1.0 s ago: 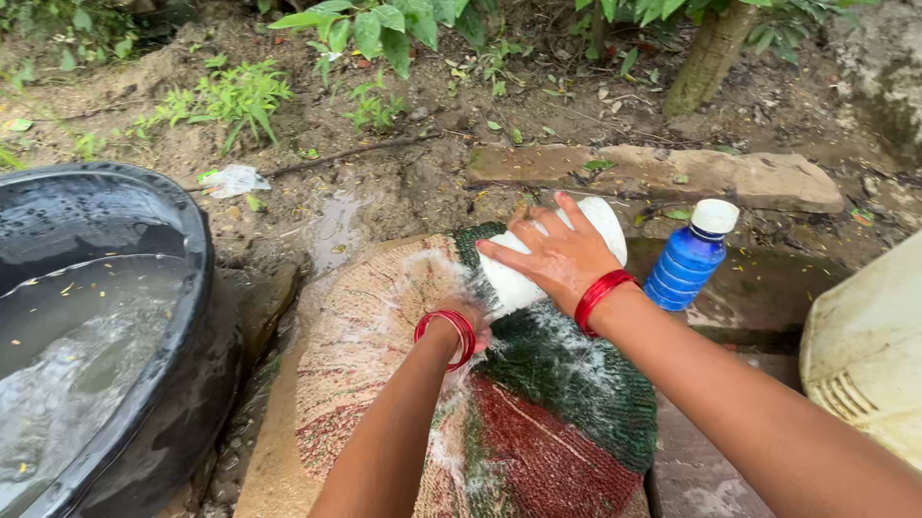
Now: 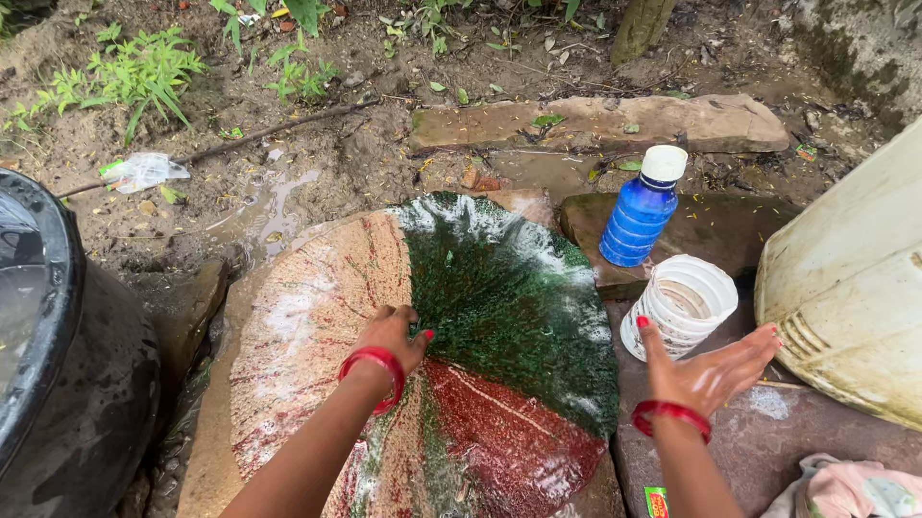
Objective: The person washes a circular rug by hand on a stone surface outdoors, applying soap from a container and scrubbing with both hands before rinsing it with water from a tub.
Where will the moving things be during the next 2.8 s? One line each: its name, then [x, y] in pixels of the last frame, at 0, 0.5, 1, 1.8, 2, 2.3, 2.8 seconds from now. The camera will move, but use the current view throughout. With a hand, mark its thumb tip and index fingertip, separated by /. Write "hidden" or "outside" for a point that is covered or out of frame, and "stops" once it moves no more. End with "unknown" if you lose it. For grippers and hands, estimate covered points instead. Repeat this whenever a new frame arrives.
round green, beige and red woven rug: [425, 360] [425, 360] [425, 360] [403, 324] [384, 333] [399, 365] [396, 368]
left hand: [424, 336]/[413, 319] [391, 374]/[386, 332] [380, 361]/[355, 321] [375, 312]/[349, 274] [345, 310]/[329, 274] [370, 363]/[343, 325] [373, 376]/[348, 334]
right hand: [643, 326]/[780, 327] [489, 408]/[487, 352] [416, 403]/[415, 353] [462, 292]/[489, 252] [448, 338]/[478, 292] [478, 449]/[523, 409] [422, 386]/[464, 343]

